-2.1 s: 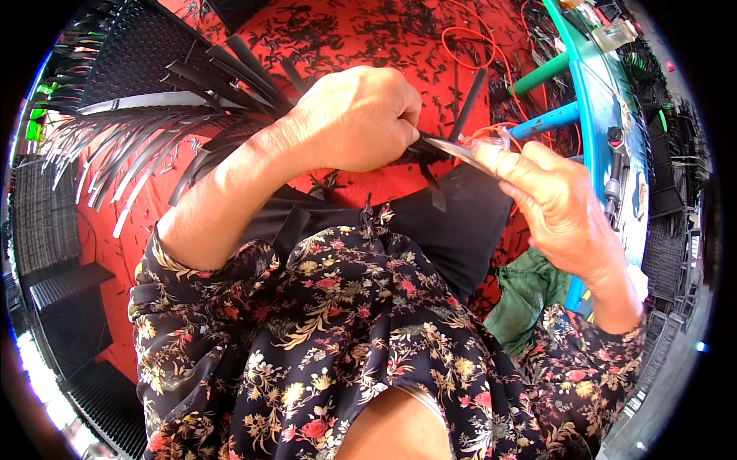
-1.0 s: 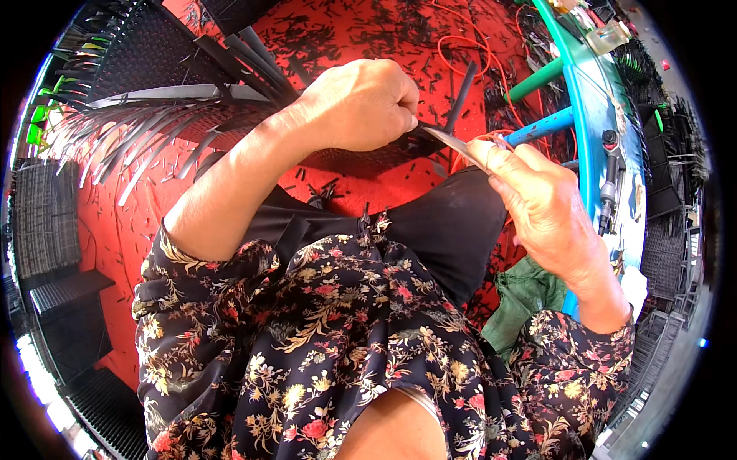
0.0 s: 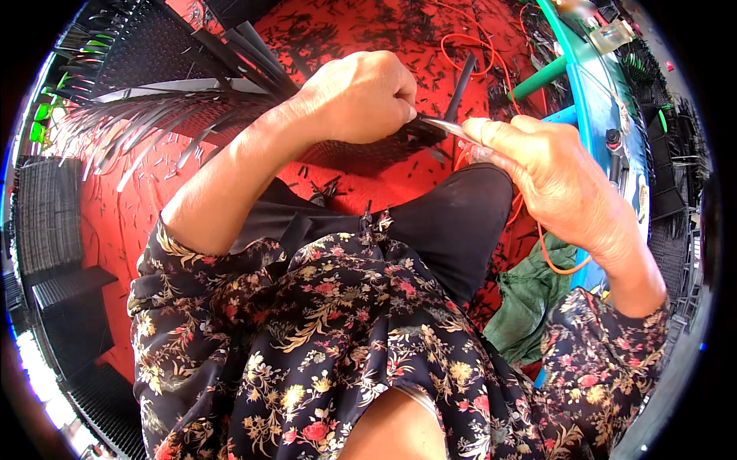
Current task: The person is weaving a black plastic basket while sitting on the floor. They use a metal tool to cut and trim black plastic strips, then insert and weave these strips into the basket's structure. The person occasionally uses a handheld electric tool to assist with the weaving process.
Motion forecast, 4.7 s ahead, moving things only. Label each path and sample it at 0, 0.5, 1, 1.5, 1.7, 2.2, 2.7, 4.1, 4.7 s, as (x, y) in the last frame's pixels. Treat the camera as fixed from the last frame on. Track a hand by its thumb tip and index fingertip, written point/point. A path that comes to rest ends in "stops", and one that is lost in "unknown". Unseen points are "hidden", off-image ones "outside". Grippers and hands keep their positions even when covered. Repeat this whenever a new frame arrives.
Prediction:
black woven plastic basket: (225, 86) (234, 75) (236, 78) (240, 74) (238, 71) (239, 70) (235, 74) (248, 75) (254, 85)
curved metal weaving tool: (484, 145) (481, 142) (468, 145) (464, 134) (482, 134) (486, 124) (477, 119) (474, 117) (496, 123)
left hand: (400, 111)/(396, 106) (402, 93)/(398, 89) (402, 89)/(398, 85) (402, 79)/(399, 77) (401, 79)/(400, 74) (407, 84)/(401, 78) (409, 93)/(403, 89) (408, 79)/(405, 74) (425, 88)/(420, 85)
right hand: (498, 156)/(472, 127) (487, 152)/(468, 116) (474, 154)/(459, 119) (460, 140)/(452, 107) (474, 147)/(473, 111) (496, 141)/(472, 104) (497, 138)/(470, 107) (485, 136)/(460, 98) (519, 133)/(487, 106)

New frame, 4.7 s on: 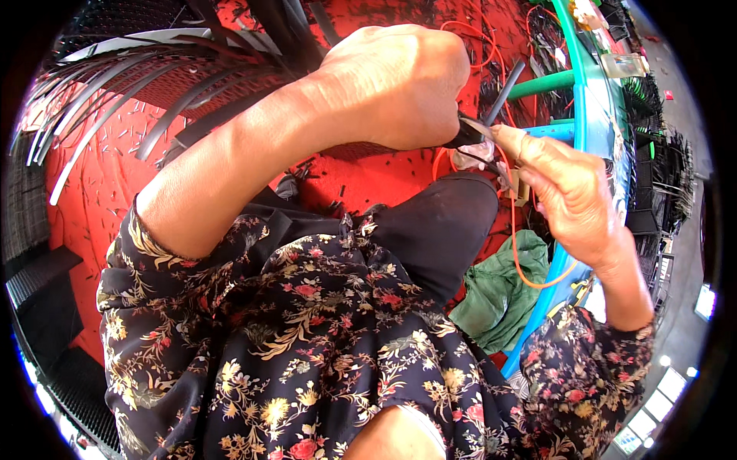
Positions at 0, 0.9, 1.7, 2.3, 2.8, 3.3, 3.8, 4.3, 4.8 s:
black woven plastic basket: (242, 63) (256, 46) (275, 58) (266, 70) (266, 63) (239, 60) (241, 66) (244, 58) (243, 54)
curved metal weaving tool: (504, 149) (513, 167) (527, 190) (523, 187) (500, 185) (478, 163) (498, 164) (490, 149) (482, 143)
left hand: (435, 97)/(429, 92) (462, 77)/(452, 75) (498, 86)/(479, 83) (489, 104)/(470, 102) (459, 97)/(441, 96) (435, 84)/(418, 85) (446, 87)/(431, 89) (439, 66)/(423, 67) (432, 57)/(426, 55)
right hand: (525, 164)/(499, 130) (516, 177)/(511, 138) (527, 187)/(529, 151) (515, 190)/(521, 156) (499, 188)/(498, 153) (477, 175)/(473, 136) (497, 176)/(490, 135) (483, 162)/(485, 117) (480, 150)/(479, 111)

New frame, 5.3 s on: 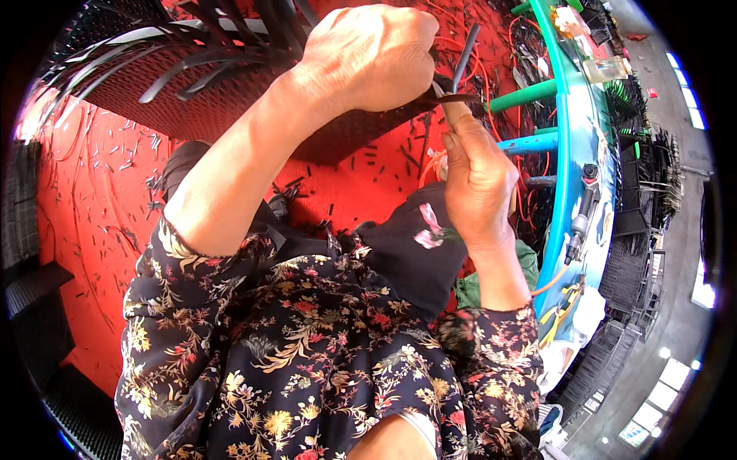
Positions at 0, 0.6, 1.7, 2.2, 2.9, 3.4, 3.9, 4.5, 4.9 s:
black woven plastic basket: (242, 67) (236, 68) (232, 70) (224, 67) (235, 73) (226, 65) (211, 69) (219, 66) (217, 66)
curved metal weaving tool: (455, 136) (448, 126) (460, 99) (470, 93) (469, 91) (455, 82) (460, 74) (451, 74) (444, 66)
left hand: (418, 51)/(418, 34) (413, 45)/(404, 37) (403, 35)/(395, 31) (410, 27)/(400, 22) (418, 30)/(402, 22) (404, 12)/(392, 8) (405, 16)/(393, 12) (403, 9)/(391, 3) (400, 9)/(388, 1)
right hand: (450, 135)/(452, 97) (446, 123)/(444, 89) (451, 94)/(457, 62) (458, 94)/(466, 86) (457, 86)/(474, 99) (434, 71)/(453, 83) (448, 69)/(468, 81) (434, 64)/(447, 78) (429, 61)/(441, 76)

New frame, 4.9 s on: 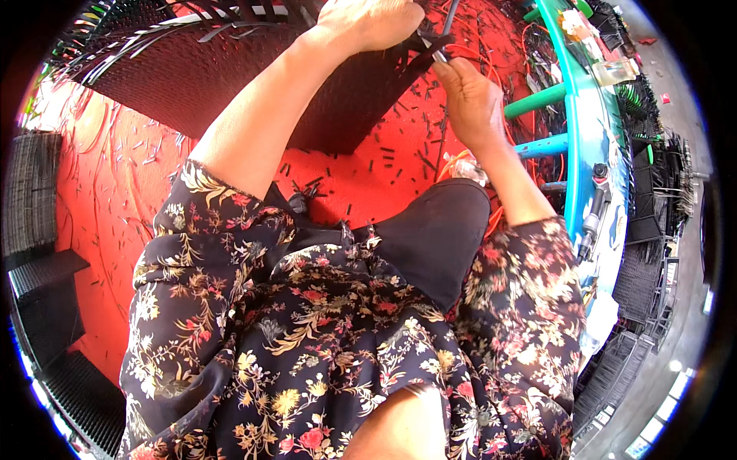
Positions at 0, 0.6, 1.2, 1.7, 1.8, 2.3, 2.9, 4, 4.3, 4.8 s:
black woven plastic basket: (236, 67) (236, 66) (225, 59) (243, 59) (245, 57) (248, 52) (254, 49) (237, 54) (234, 54) (228, 67)
curved metal weaving tool: (449, 71) (469, 78) (519, 87) (549, 129) (570, 122) (523, 101) (491, 82) (491, 82) (493, 79) (508, 98)
left hand: (408, 17)/(396, 9) (404, 22)/(399, 12) (408, 25)/(407, 19) (422, 49)/(417, 44) (422, 46)/(417, 44) (406, 48)/(407, 47) (403, 50)/(400, 49) (411, 44)/(409, 49) (408, 45)/(412, 48) (419, 56)/(418, 59)
right hand: (435, 66)/(448, 81) (441, 75)/(453, 89) (454, 95)/(440, 114) (457, 115)/(456, 106) (463, 104)/(464, 93) (451, 84)/(449, 65) (430, 49)/(430, 53) (429, 52)/(431, 55) (433, 51)/(433, 54) (418, 79)/(445, 74)

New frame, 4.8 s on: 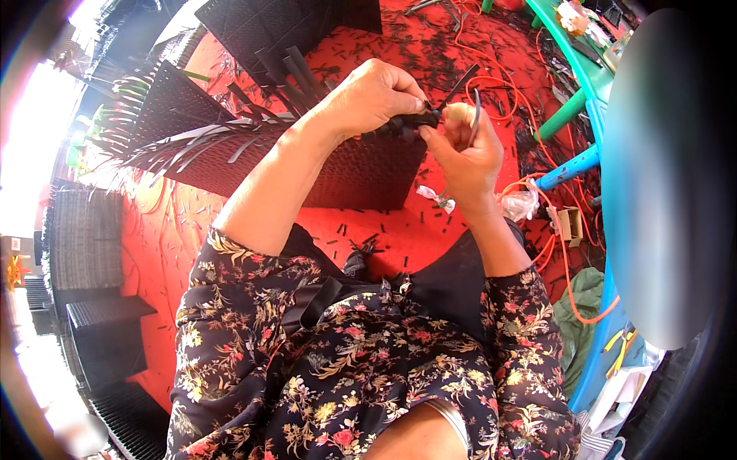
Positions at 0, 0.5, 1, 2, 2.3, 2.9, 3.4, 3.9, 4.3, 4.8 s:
black woven plastic basket: (259, 147) (260, 146) (283, 139) (276, 150) (260, 157) (249, 184) (250, 213) (252, 211) (252, 210) (247, 215)
curved metal weaving tool: (469, 144) (455, 130) (469, 132) (608, 341) (611, 334) stops
left hand: (418, 106)/(420, 108) (421, 105)/(429, 109) (426, 111)/(430, 107) (384, 110)/(387, 108) (378, 127)/(386, 125) (387, 179)/(391, 173) (401, 211)/(406, 206) (419, 200)/(422, 201) (416, 202)/(420, 200) (415, 206)/(421, 197)
right hand: (423, 128)/(446, 117) (428, 114)/(445, 108) (434, 119)/(449, 111) (625, 312)/(625, 308) (628, 316)/(632, 309) (595, 266)/(603, 252) (424, 220)/(423, 201) (434, 223)/(431, 202) (433, 213)/(427, 194) (432, 216)/(427, 199)

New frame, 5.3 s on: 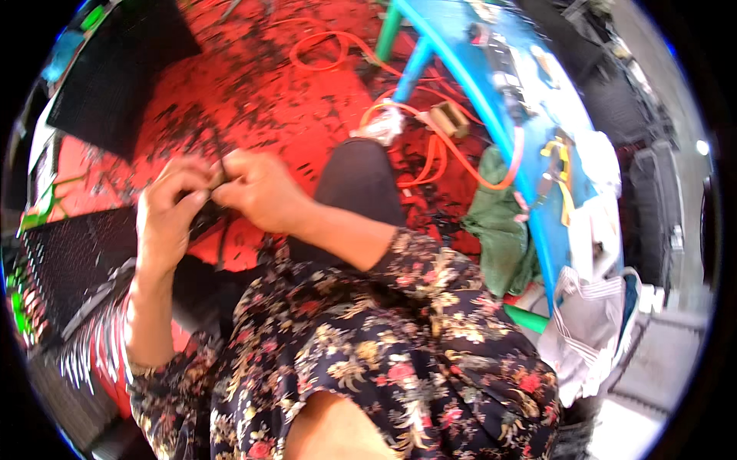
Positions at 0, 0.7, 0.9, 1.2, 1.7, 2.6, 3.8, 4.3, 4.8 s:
black woven plastic basket: (104, 270) (108, 269) (106, 268) (105, 269) (110, 271) (111, 272) (110, 263) (118, 255) (117, 247)
left hand: (203, 196)/(205, 192) (214, 191)/(214, 186) (215, 190)/(215, 186) (212, 190)/(213, 186) (214, 193)/(218, 188) (213, 199)/(211, 198) (220, 185)/(222, 175) (196, 198)/(196, 194) (183, 201)/(185, 197)
right hand: (219, 195)/(221, 190) (236, 191)/(225, 182) (230, 191)/(222, 178) (228, 194)/(216, 180) (230, 195)/(225, 182) (231, 193)/(230, 180) (245, 175)/(255, 141) (501, 156)/(511, 147) (569, 181)/(570, 176)

